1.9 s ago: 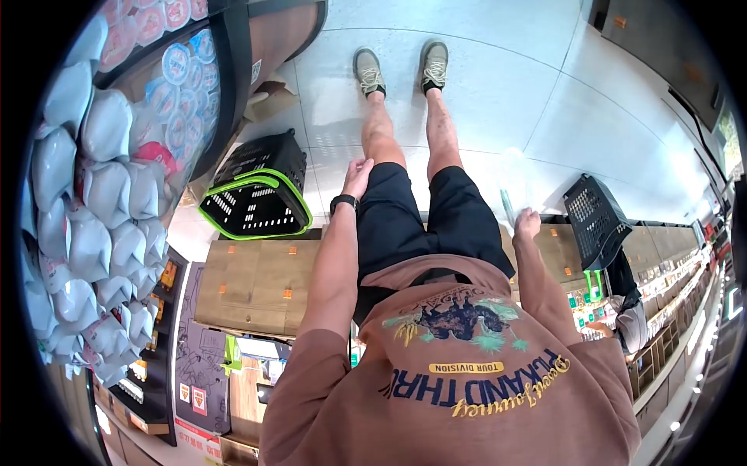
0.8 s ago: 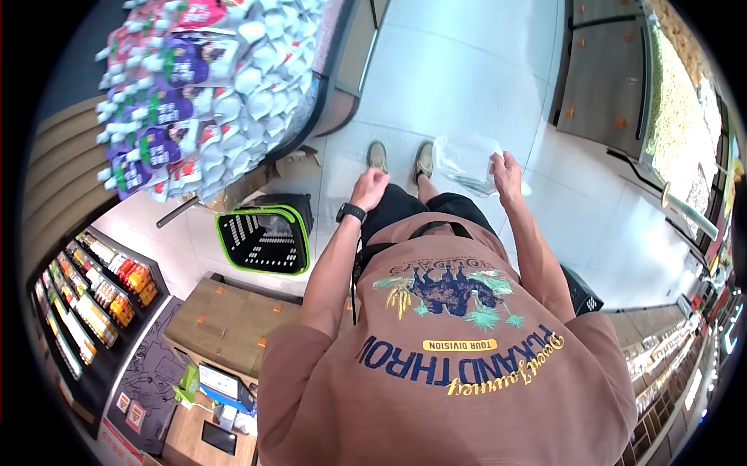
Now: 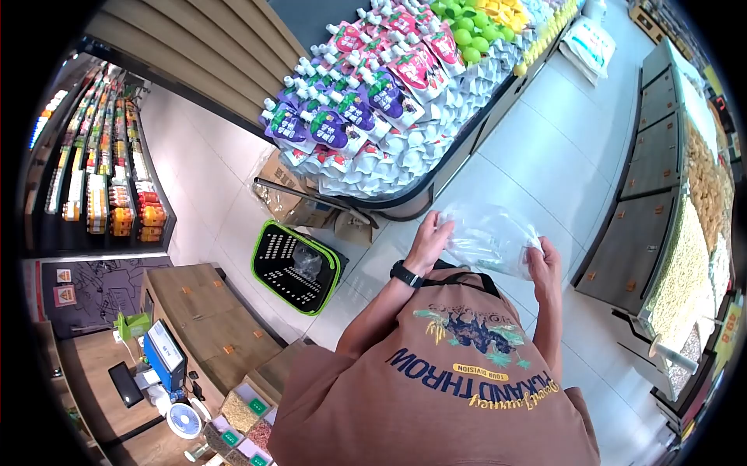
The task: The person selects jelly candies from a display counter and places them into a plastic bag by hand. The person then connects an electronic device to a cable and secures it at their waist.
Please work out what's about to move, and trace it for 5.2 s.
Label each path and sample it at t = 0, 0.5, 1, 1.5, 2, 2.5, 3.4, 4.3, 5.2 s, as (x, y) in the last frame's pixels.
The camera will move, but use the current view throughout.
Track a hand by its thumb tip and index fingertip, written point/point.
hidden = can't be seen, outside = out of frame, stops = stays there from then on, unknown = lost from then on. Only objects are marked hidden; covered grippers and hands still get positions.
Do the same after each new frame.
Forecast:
clear plastic bag: (488, 239) (493, 245) (512, 242) (597, 220) (615, 162) (603, 101) (649, 66) (636, 27) (622, 10)
left hand: (452, 223)/(453, 221) (452, 229)/(458, 225) (480, 217)/(481, 212) (566, 188)/(569, 188) (590, 135)/(593, 138) (515, 149)/(508, 151) (583, 74)/(581, 77) (597, 43)/(596, 47) (592, 45)/(592, 49)
right hand: (532, 250)/(527, 251) (533, 245)/(525, 249) (558, 256)/(553, 256) (629, 228)/(622, 230) (646, 172)/(640, 172) (630, 108)/(625, 109) (659, 72)/(657, 75) (647, 32)/(646, 34) (627, 6)/(625, 7)

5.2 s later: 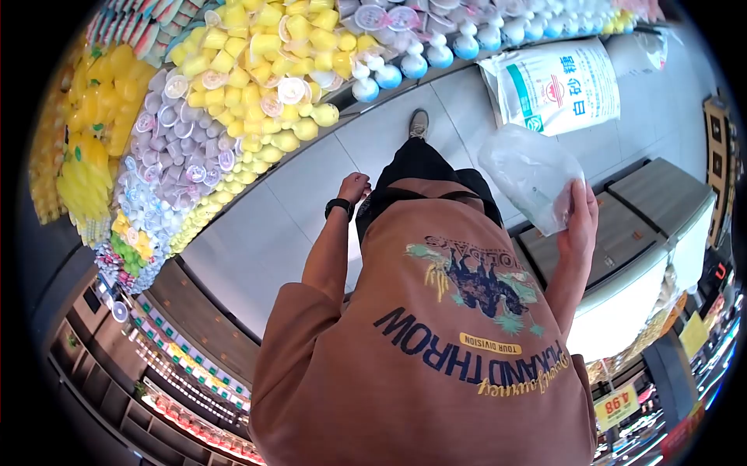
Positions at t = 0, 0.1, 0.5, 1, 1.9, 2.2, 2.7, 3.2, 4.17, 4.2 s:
clear plastic bag: (531, 175) (525, 158) (521, 110) (555, 79) (451, 87) (436, 94) (445, 85) (457, 75) (401, 145) (395, 146)
black electronic device with cable: hidden hidden hidden hidden hidden hidden (421, 234) (427, 240) (446, 230) (450, 227)
left hand: (366, 177)/(368, 179) (367, 169)/(368, 172) (399, 179)/(406, 182) (459, 202)/(457, 197) (437, 217)/(461, 212) (432, 195)/(447, 186) (413, 236)/(419, 226) (420, 240)/(420, 227) (452, 224)/(447, 228) (455, 222)/(450, 225)
right hand: (578, 182)/(566, 176) (578, 166)/(565, 160) (574, 97)/(561, 97) (597, 60)/(588, 65) (479, 69)/(491, 77) (459, 72)/(474, 78) (469, 58)/(479, 63) (482, 49)/(484, 52) (402, 139)/(382, 141) (403, 152)/(387, 153)

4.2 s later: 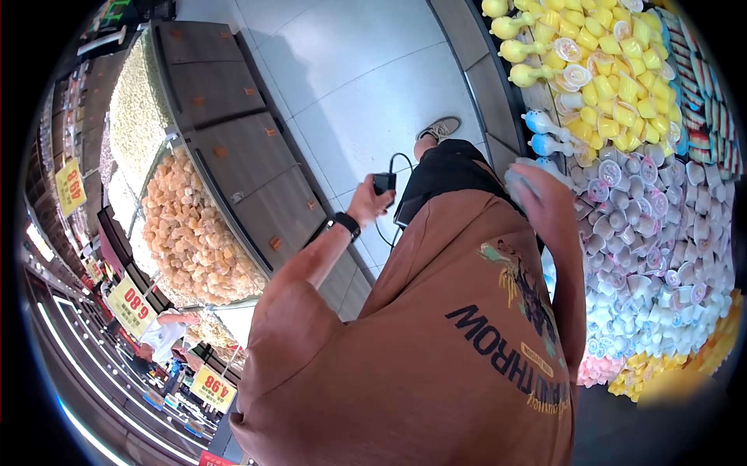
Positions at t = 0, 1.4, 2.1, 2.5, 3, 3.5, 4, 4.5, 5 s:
clear plastic bag: (528, 178) (536, 174) (508, 162) (508, 157) (500, 148) (511, 150) (509, 147) stops
black electronic device with cable: (384, 184) (418, 189) (414, 166) (404, 173) (415, 175) (427, 175) (423, 174) (425, 185) (399, 188)
left hand: (393, 191)/(384, 182) (423, 202)/(413, 165) (399, 161)/(406, 142) (388, 141)/(396, 136) (379, 151)/(393, 166) (416, 189)/(423, 179) (394, 173)/(427, 131) (401, 195)/(442, 145) (390, 211)/(390, 172)
right hand: (520, 183)/(521, 168) (448, 163)/(451, 164) (412, 146)/(427, 153) (415, 158)/(411, 158) (421, 155)/(421, 157) (435, 155)/(439, 163) (430, 155)/(426, 162) (432, 152)/(431, 162) (449, 172)/(453, 168)

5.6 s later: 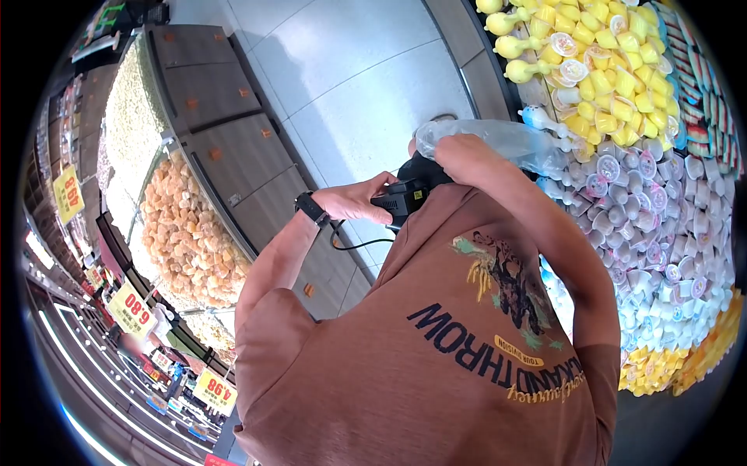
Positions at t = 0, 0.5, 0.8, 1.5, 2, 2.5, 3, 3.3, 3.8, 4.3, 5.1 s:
clear plastic bag: (500, 141) (495, 136) (499, 138) (474, 132) (476, 131) (482, 131) (480, 128) (480, 127) (486, 128) (491, 135) (519, 179)
black electronic device with cable: (403, 198) (403, 197) (403, 195) (413, 189) (409, 192) (416, 195) (421, 192) (416, 192) (410, 187) (400, 209) hidden
left hand: (394, 222)/(403, 189) (393, 215)/(405, 193) (393, 214)/(405, 194) (423, 212)/(399, 193) (402, 207)/(405, 190) (425, 216)/(406, 189) (435, 208)/(401, 188) (433, 205)/(390, 187) (435, 194)/(402, 160) (407, 202)/(408, 168) (440, 187)/(438, 161)
right hand: (453, 162)/(450, 163) (474, 174)/(471, 172) (461, 158)/(458, 157) (427, 159)/(432, 155) (428, 162)/(435, 157) (430, 159)/(434, 154) (429, 160)/(434, 157) (428, 164)/(429, 163) (418, 173)/(418, 171) (485, 161)/(496, 162) (556, 208)/(554, 209)

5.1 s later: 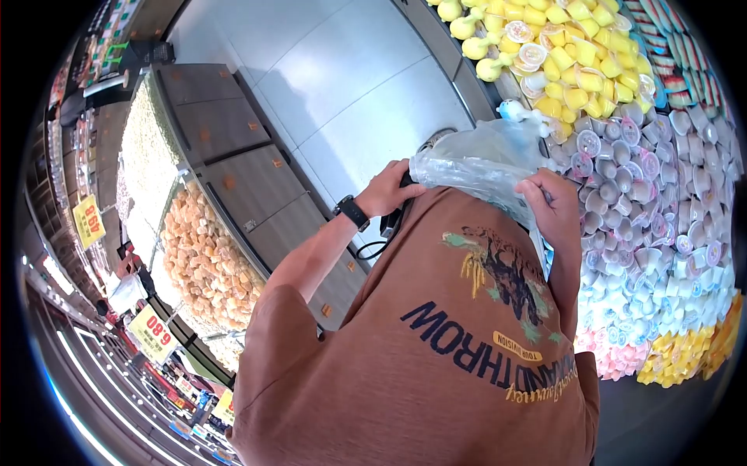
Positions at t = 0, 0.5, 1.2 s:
clear plastic bag: (484, 163) (536, 204) (584, 247)
left hand: (422, 189)/(421, 165) (387, 128)/(385, 117) (561, 172)/(567, 166)
right hand: (526, 185)/(526, 187) (614, 240)/(600, 243) (604, 295)/(609, 292)

